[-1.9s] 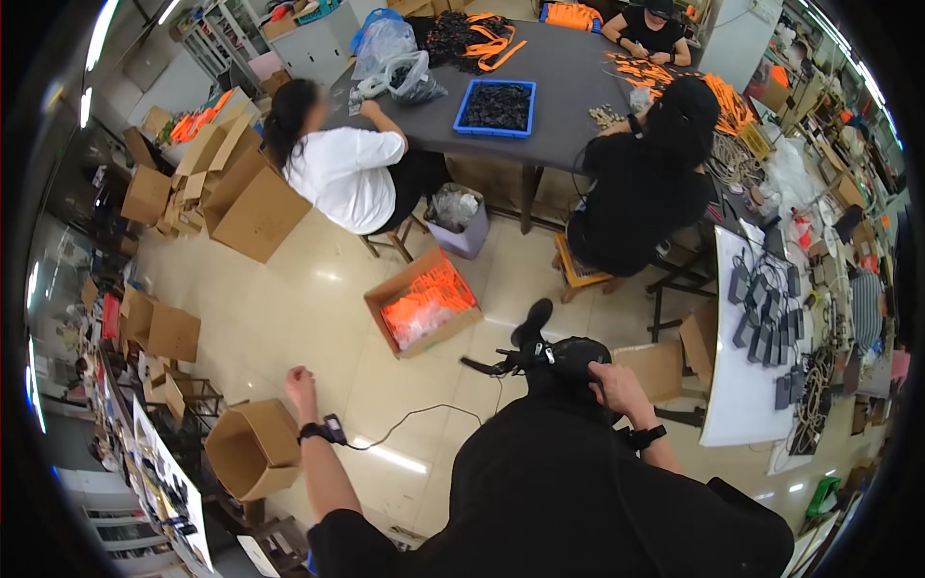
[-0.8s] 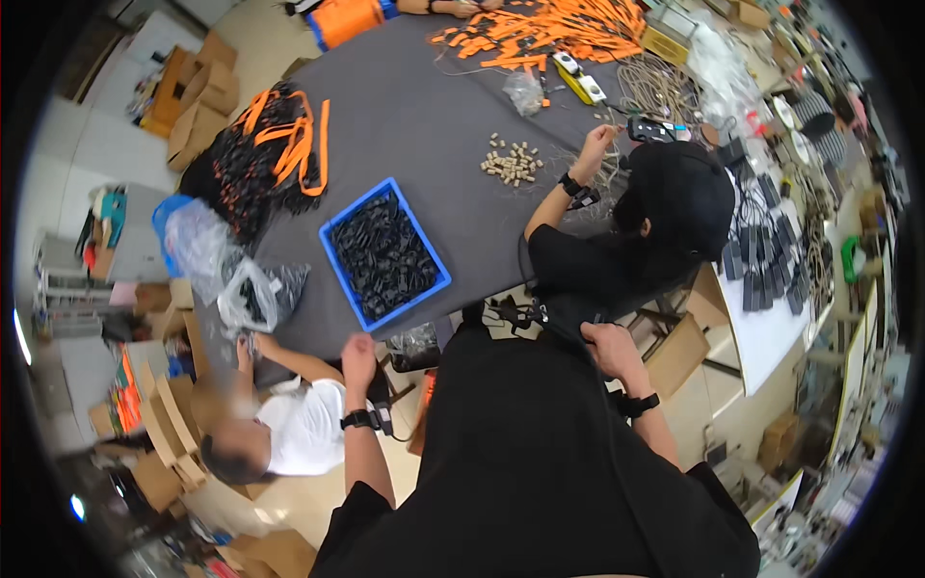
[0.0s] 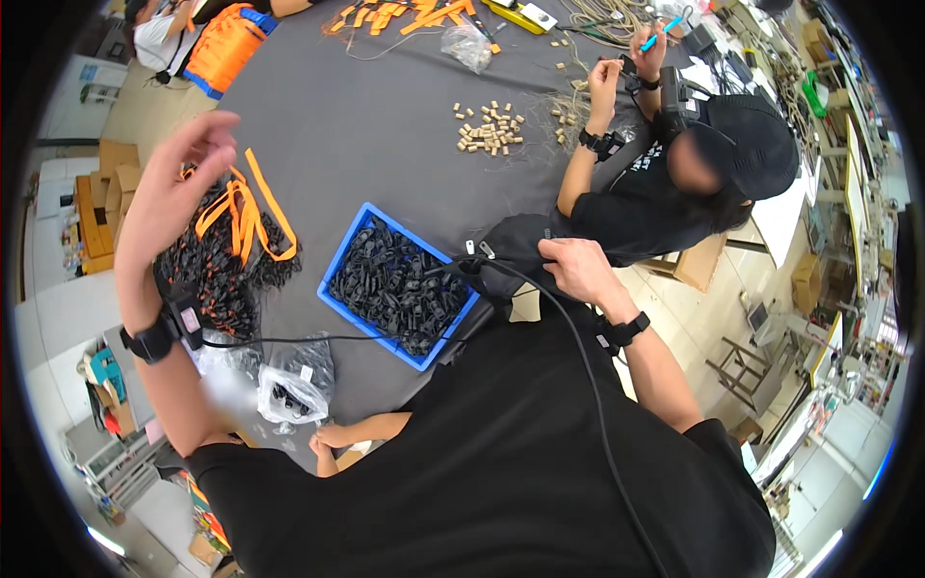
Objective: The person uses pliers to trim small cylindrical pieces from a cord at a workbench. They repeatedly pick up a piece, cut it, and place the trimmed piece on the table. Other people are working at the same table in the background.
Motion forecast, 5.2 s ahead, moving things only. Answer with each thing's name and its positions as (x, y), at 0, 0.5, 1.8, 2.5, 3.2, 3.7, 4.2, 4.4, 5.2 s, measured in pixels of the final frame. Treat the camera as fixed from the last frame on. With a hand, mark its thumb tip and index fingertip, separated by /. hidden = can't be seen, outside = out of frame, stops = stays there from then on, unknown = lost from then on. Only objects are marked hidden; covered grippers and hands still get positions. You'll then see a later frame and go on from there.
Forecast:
black cap with attached device: (520, 253) (492, 244) (472, 257) (476, 259) (482, 250) stops
left hand: (223, 169)/(234, 132) (132, 110)/(138, 94) (385, 251)/(382, 244) (417, 194)/(410, 169) (458, 181)/(432, 129) (487, 164)/(473, 104) (523, 162)/(523, 116) (521, 152)/(524, 125) (496, 128)/(497, 115)
right hand: (550, 267)/(556, 259) (506, 253)/(512, 245) (505, 280)/(508, 271) (489, 281)/(493, 276) (525, 209)/(535, 210) (520, 203)/(532, 206) stops

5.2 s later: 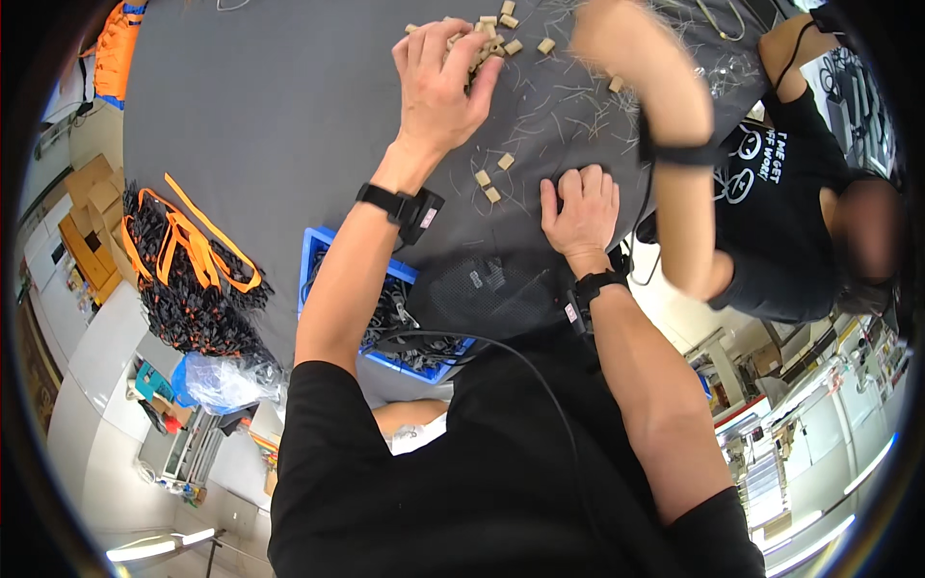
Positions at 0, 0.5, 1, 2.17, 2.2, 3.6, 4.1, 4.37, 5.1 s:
green-handled pliers: hidden hidden hidden (355, 177) (355, 177) (413, 212) (422, 210) (388, 208) (422, 410)
small tan cylindrical piece: (483, 178) (474, 183) (464, 188) hidden hidden hidden hidden hidden hidden
pile of tan cylindrical pieces: (474, 40) (461, 62) stops
left hand: (492, 64)/(490, 43) (476, 186)/(485, 178) (467, 192)/(474, 179) (456, 191)/(455, 164) (457, 190)/(454, 162) (401, 204)/(400, 199) (402, 215)/(412, 209) (356, 204)/(375, 203) (429, 357)/(440, 377)
right hand: (543, 184)/(563, 191) (546, 180)/(567, 188) (545, 181)/(566, 190) (545, 184)/(565, 189) (543, 184)/(564, 190) (459, 228)/(473, 221) (546, 181)/(566, 189) (542, 181)/(562, 183) (500, 352)/(448, 345)

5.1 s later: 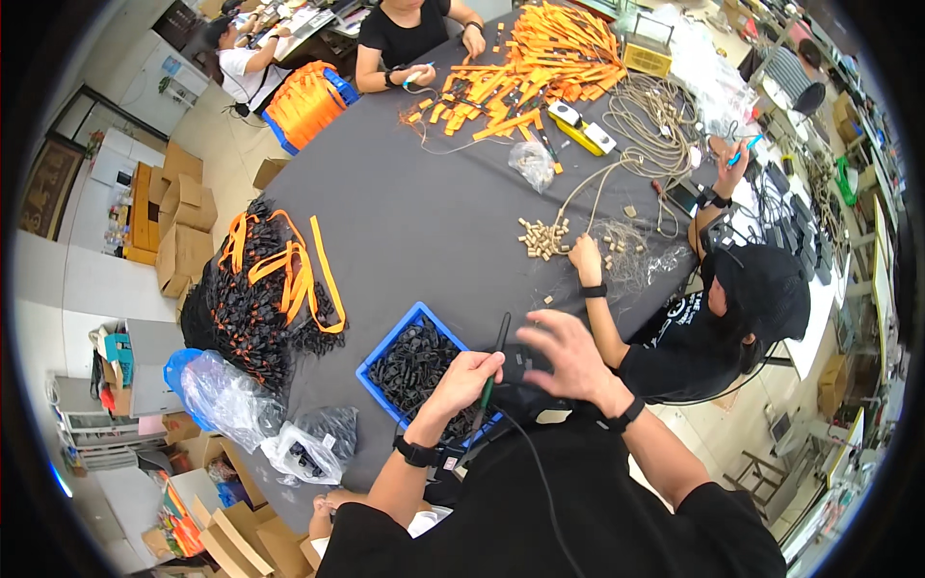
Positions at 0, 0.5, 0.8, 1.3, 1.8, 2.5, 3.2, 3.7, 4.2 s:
green-handled pliers: (490, 379) (531, 394) (563, 351) (513, 380) (505, 394) (486, 416) stops
small tan cylindrical piece: hidden hidden hidden hidden hidden (424, 354) (441, 349) (444, 352) (449, 354)
left hand: (500, 356)/(496, 382) (502, 357)/(515, 370) (442, 347)/(456, 344) (428, 361)/(437, 352) (437, 363)/(442, 350) (412, 352)/(425, 348) (431, 348)/(443, 343) (434, 350)/(444, 342) (441, 349)/(450, 343)
right hand: (534, 376)/(521, 335) (535, 402)/(518, 360) (552, 367)/(549, 374) (530, 394)/(516, 389) (520, 404)/(513, 401) (504, 430)/(502, 412) (505, 429)/(496, 419) (506, 438)/(494, 420) (518, 440)/(498, 411)

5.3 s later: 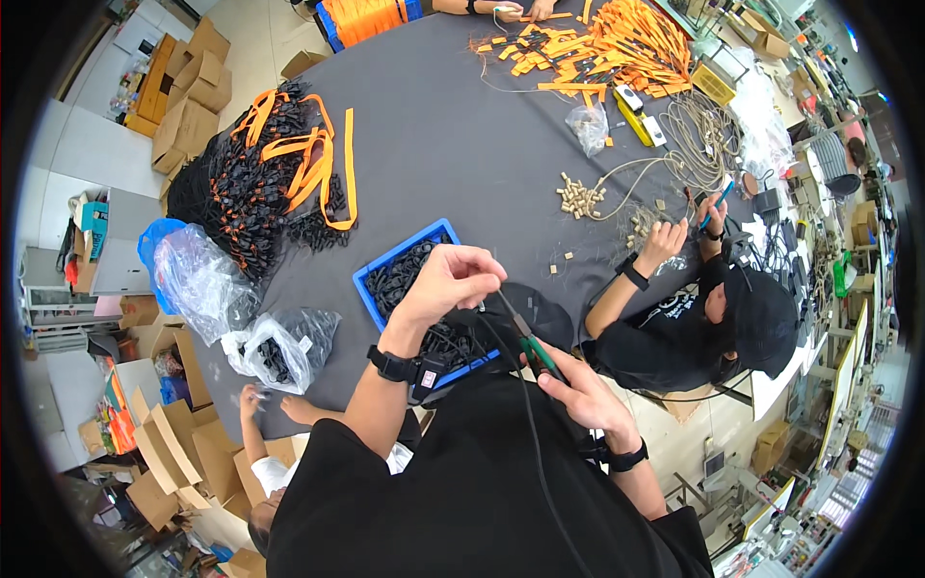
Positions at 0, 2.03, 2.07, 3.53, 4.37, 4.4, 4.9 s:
green-handled pliers: (533, 347) (537, 351) (537, 352) (562, 358) (558, 365) stops
left hand: (495, 276)/(501, 278) (499, 283)/(518, 280) (499, 280)/(519, 278) (507, 285)/(522, 270) (513, 288)/(529, 274) (513, 289)/(529, 276) (509, 299)/(533, 293)
right hand: (540, 378)/(530, 339) (534, 388)/(517, 359) (535, 389)/(516, 359) (566, 399)/(553, 361) (567, 405)/(548, 374) stops

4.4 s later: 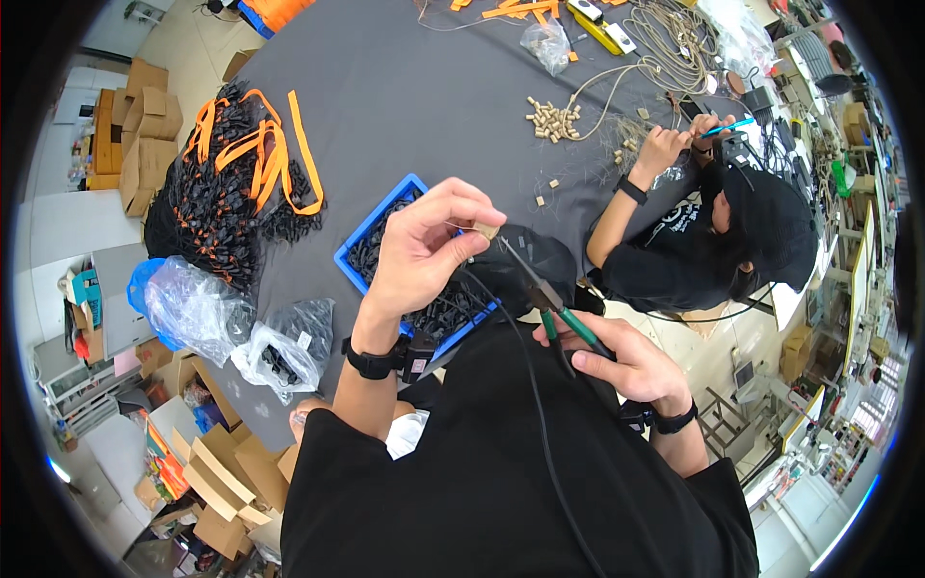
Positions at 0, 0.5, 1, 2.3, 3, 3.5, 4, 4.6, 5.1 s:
green-handled pliers: (556, 315) (556, 314) (559, 316) (590, 284) (597, 296) (593, 307) (569, 309) (578, 302) (582, 304)
small tan cylindrical piece: (487, 228) (492, 242) (503, 243) (581, 213) hidden hidden hidden (590, 164) (590, 164)
left hand: (485, 240)/(499, 222) (484, 251)/(509, 239) (505, 254)/(523, 232) (571, 200)/(578, 214) (568, 181)/(565, 188) (544, 184)/(543, 195) (588, 173)/(578, 173) (543, 176)/(541, 164) (543, 186)/(544, 180)
right hand: (574, 360)/(548, 328) (573, 359)/(551, 329) (566, 357)/(546, 334) (595, 311)/(566, 297) (597, 319)/(578, 304) (589, 322)/(578, 312) (569, 327)/(564, 320) (578, 320)/(572, 314) (577, 319)/(574, 318)

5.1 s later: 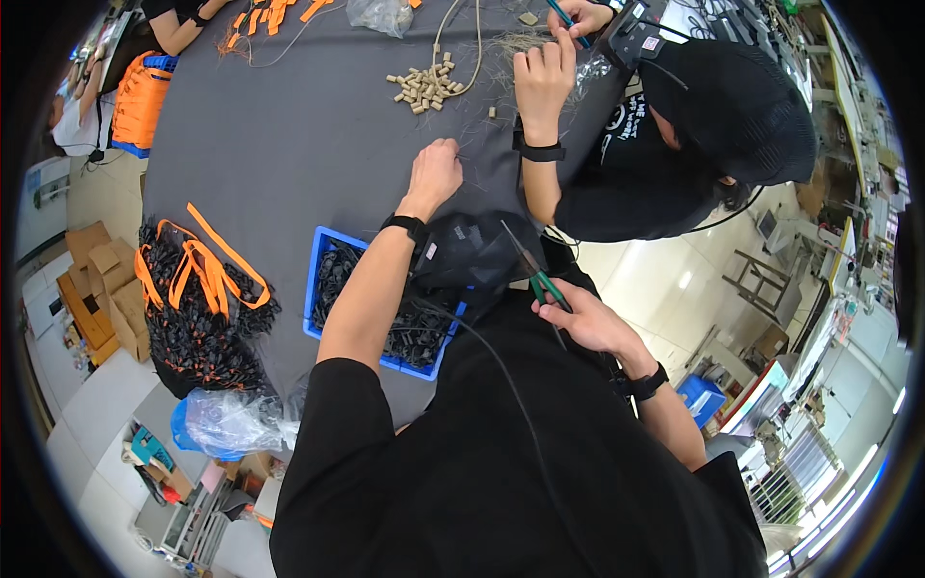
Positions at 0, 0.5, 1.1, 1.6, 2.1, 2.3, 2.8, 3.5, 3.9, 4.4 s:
green-handled pliers: (542, 283) (537, 287) (505, 304) (509, 310) (515, 316) (513, 309) (520, 296) (522, 318) (526, 328) (574, 298)
small tan cylindrical piece: (445, 163) (428, 174) (417, 246) (433, 258) (442, 275) (437, 274) (439, 279) hidden hidden hidden
left hand: (456, 157)/(453, 150) (427, 178)/(428, 169) (413, 249)/(424, 232) (427, 263)/(441, 251) (439, 279)/(451, 265) (441, 282)/(445, 260) (442, 282)/(444, 268) (457, 325)/(454, 332) (462, 351)/(452, 357) (431, 279)/(435, 287)
right hand: (540, 307)/(540, 299) (539, 312)/(531, 305) (519, 336)/(506, 325) (521, 342)/(509, 324) (521, 343)/(510, 310) (525, 337)/(513, 300) (560, 315)/(536, 275) (556, 323)/(536, 294) (558, 328)/(535, 302) (595, 319)/(572, 280)

